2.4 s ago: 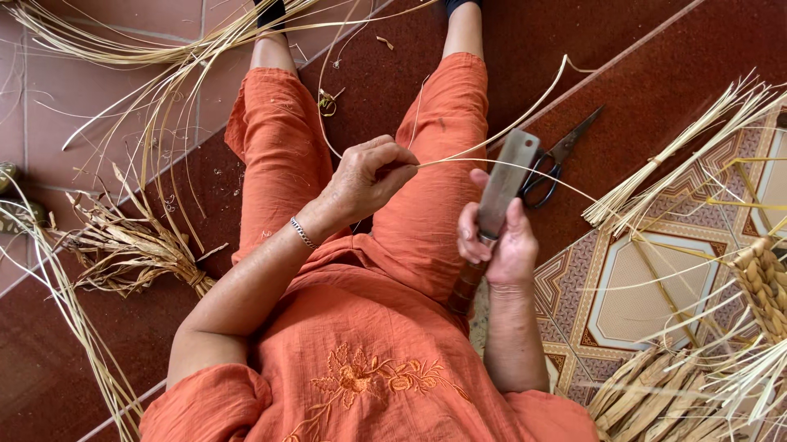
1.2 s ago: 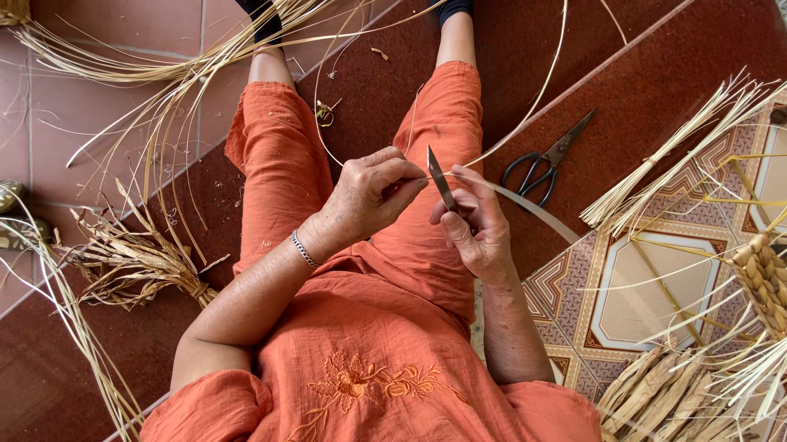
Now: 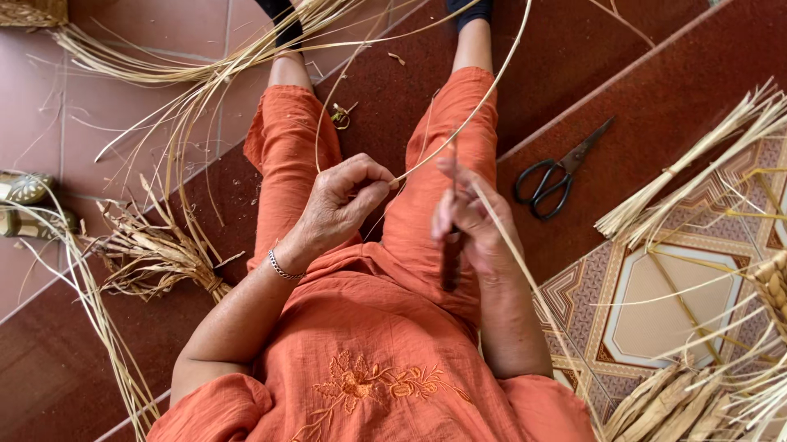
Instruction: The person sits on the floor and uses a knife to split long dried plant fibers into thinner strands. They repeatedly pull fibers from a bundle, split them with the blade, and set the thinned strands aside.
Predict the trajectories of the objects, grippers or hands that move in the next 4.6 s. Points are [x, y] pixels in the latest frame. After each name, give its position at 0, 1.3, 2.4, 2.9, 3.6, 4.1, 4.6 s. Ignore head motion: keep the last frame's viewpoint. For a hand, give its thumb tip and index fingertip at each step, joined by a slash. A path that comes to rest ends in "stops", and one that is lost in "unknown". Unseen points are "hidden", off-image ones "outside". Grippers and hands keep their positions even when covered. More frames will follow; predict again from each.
knife with broad blade and wooden handle: [451, 227] [312, 153] [335, 148] [331, 160] [356, 138] [360, 139] [330, 173]
long pale fiber strand: [455, 133] [279, 139] [301, 123] [324, 109] [318, 129] [315, 132] [332, 118]
long pale fiber strand: [531, 282] [511, 188] stops
left hand: [385, 186]/[392, 184] [202, 230]/[202, 229] [212, 190]/[213, 156] [274, 172]/[273, 160] [216, 223]/[219, 216] [211, 226]/[219, 205] [282, 178]/[283, 167]
right hand: [454, 205]/[438, 169] [301, 141]/[295, 105] [324, 130]/[324, 99] [322, 147]/[318, 119] [348, 128]/[345, 95] [350, 124]/[351, 92] [324, 161]/[321, 132]

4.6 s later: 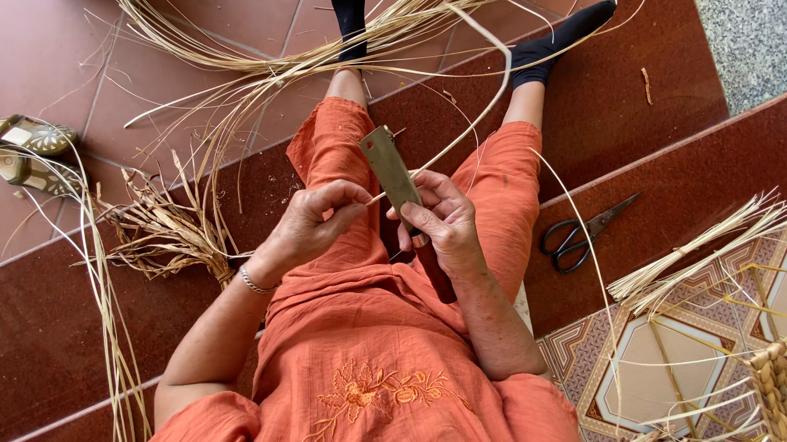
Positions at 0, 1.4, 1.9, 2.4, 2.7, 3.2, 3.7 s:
knife with broad blade and wooden handle: [411, 215] [410, 221] [435, 210] [461, 197] [421, 211] [454, 211] [490, 203]
long pale fiber strand: [424, 168] [379, 212] [375, 211] [374, 204] [385, 217] [391, 214] [385, 218]
left hand: [364, 211]/[368, 201] [355, 227]/[358, 219] [321, 241]/[325, 231] [298, 243]/[304, 234] [370, 246]/[380, 220] [365, 233]/[364, 229] [347, 241]/[343, 238]
right hand: [408, 204]/[409, 177] [409, 212]/[411, 194] [433, 199]/[437, 179] [461, 184]/[468, 167] [419, 203]/[424, 188] [452, 202]/[457, 186] [489, 189]/[495, 175]

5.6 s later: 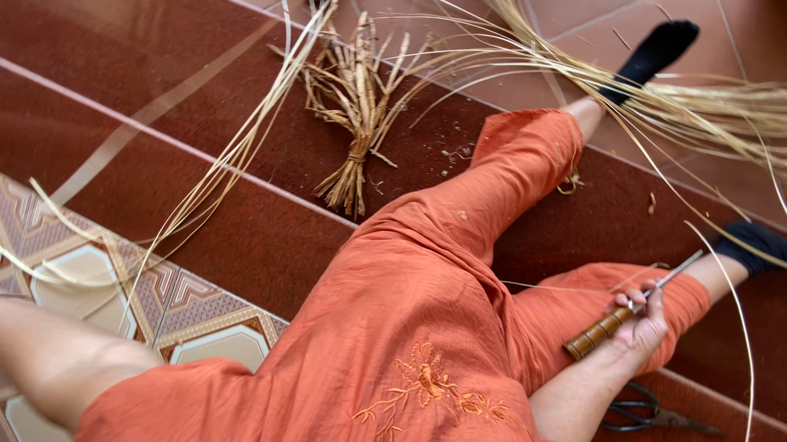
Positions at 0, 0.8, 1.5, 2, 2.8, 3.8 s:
knife with broad blade and wooden handle: [630, 309] [645, 295] [640, 293] [606, 318] [570, 314] [571, 294]
long pale fiber strand: [135, 125] outside [457, 234] stops
long pale fiber strand: [743, 319] [743, 319] [743, 319] [743, 319] [635, 381] [556, 235]
left hand: outside outside [65, 271]/[56, 271] [509, 212]/[558, 184] [713, 302]/[740, 297] [551, 237]/[561, 227]
right hand: [673, 275]/[662, 268] [667, 261]/[661, 255] [662, 257]/[660, 249] [647, 286]/[646, 278] [619, 275]/[619, 269] [601, 263]/[605, 259]

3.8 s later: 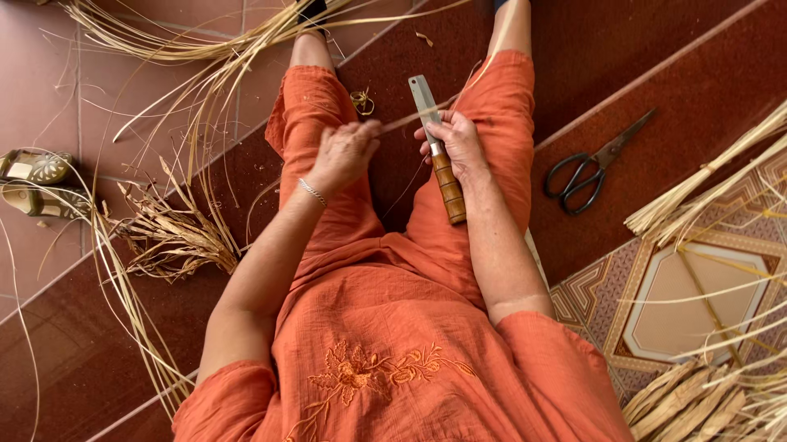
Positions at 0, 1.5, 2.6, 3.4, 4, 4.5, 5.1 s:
knife with broad blade and wooden handle: [438, 150] [419, 188] [426, 214] [545, 175] [495, 202] [468, 210] [426, 230]
long pale fiber strand: [412, 118] [440, 109] [449, 133] [402, 150] [403, 172] [428, 181] [425, 181]
left hand: [383, 136]/[383, 121] [386, 183]/[394, 187] [383, 201]/[394, 203] [349, 211]/[358, 207] [355, 222]/[360, 204] [402, 203]/[402, 200] [395, 208]/[398, 203]
right hand: [421, 111]/[424, 103] [417, 180]/[436, 129] [427, 216]/[444, 149] [548, 151]/[559, 107] [501, 169]/[486, 126] [469, 194]/[455, 153] [420, 213]/[414, 188]

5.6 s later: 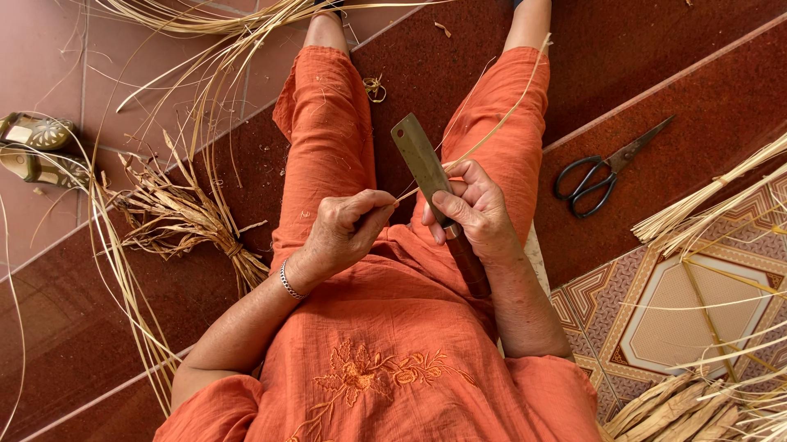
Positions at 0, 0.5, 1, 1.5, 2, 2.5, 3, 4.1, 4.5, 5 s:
knife with broad blade and wooden handle: [443, 209] [428, 217] [451, 205] [467, 197] [477, 188] [501, 169] [518, 150] [446, 198] [409, 216] [427, 203]
long pale fiber strand: [408, 194] [401, 200] [394, 203] [391, 207] [391, 205] [390, 201] [400, 192] [381, 134] [416, 153] [393, 186]
left hand: [392, 209]/[392, 205] [390, 209]/[392, 202] [364, 223]/[367, 217] [333, 240]/[337, 235] [318, 250]/[322, 243] [303, 252]/[310, 246] [317, 244]/[320, 239] [350, 175]/[359, 181] [375, 190]/[384, 195] [367, 213]/[370, 212]
right hand: [442, 191]/[440, 175] [426, 202]/[424, 187] [449, 192]/[449, 176] [468, 182]/[470, 168] [476, 173]/[479, 159] [501, 147]/[507, 136] [518, 130]/[524, 117] [438, 177]/[428, 138] [397, 197]/[391, 173] [422, 181]/[415, 168]

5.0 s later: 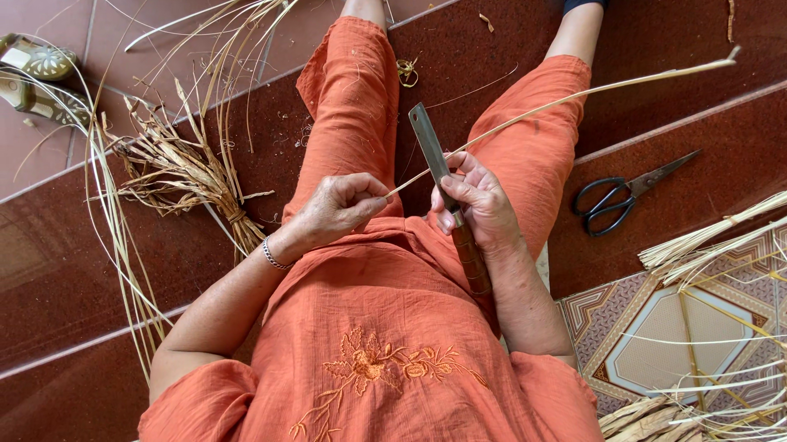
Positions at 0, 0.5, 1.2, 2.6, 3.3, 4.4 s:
knife with broad blade and wooden handle: [449, 200] [432, 214] [451, 198] [438, 213] [471, 199] [485, 200]
long pale fiber strand: [416, 178] [433, 170] [406, 191] [402, 204] [405, 205] [385, 142]
left hand: [385, 201]/[387, 201] [382, 207]/[387, 213] [356, 225]/[362, 225] [375, 228]/[378, 217] [353, 240]/[358, 228] [359, 175]/[361, 165]
right hand: [449, 178]/[443, 163] [427, 192]/[426, 180] [450, 178]/[451, 164] [435, 191]/[429, 185] [471, 175]/[465, 171] [485, 178]/[471, 146]

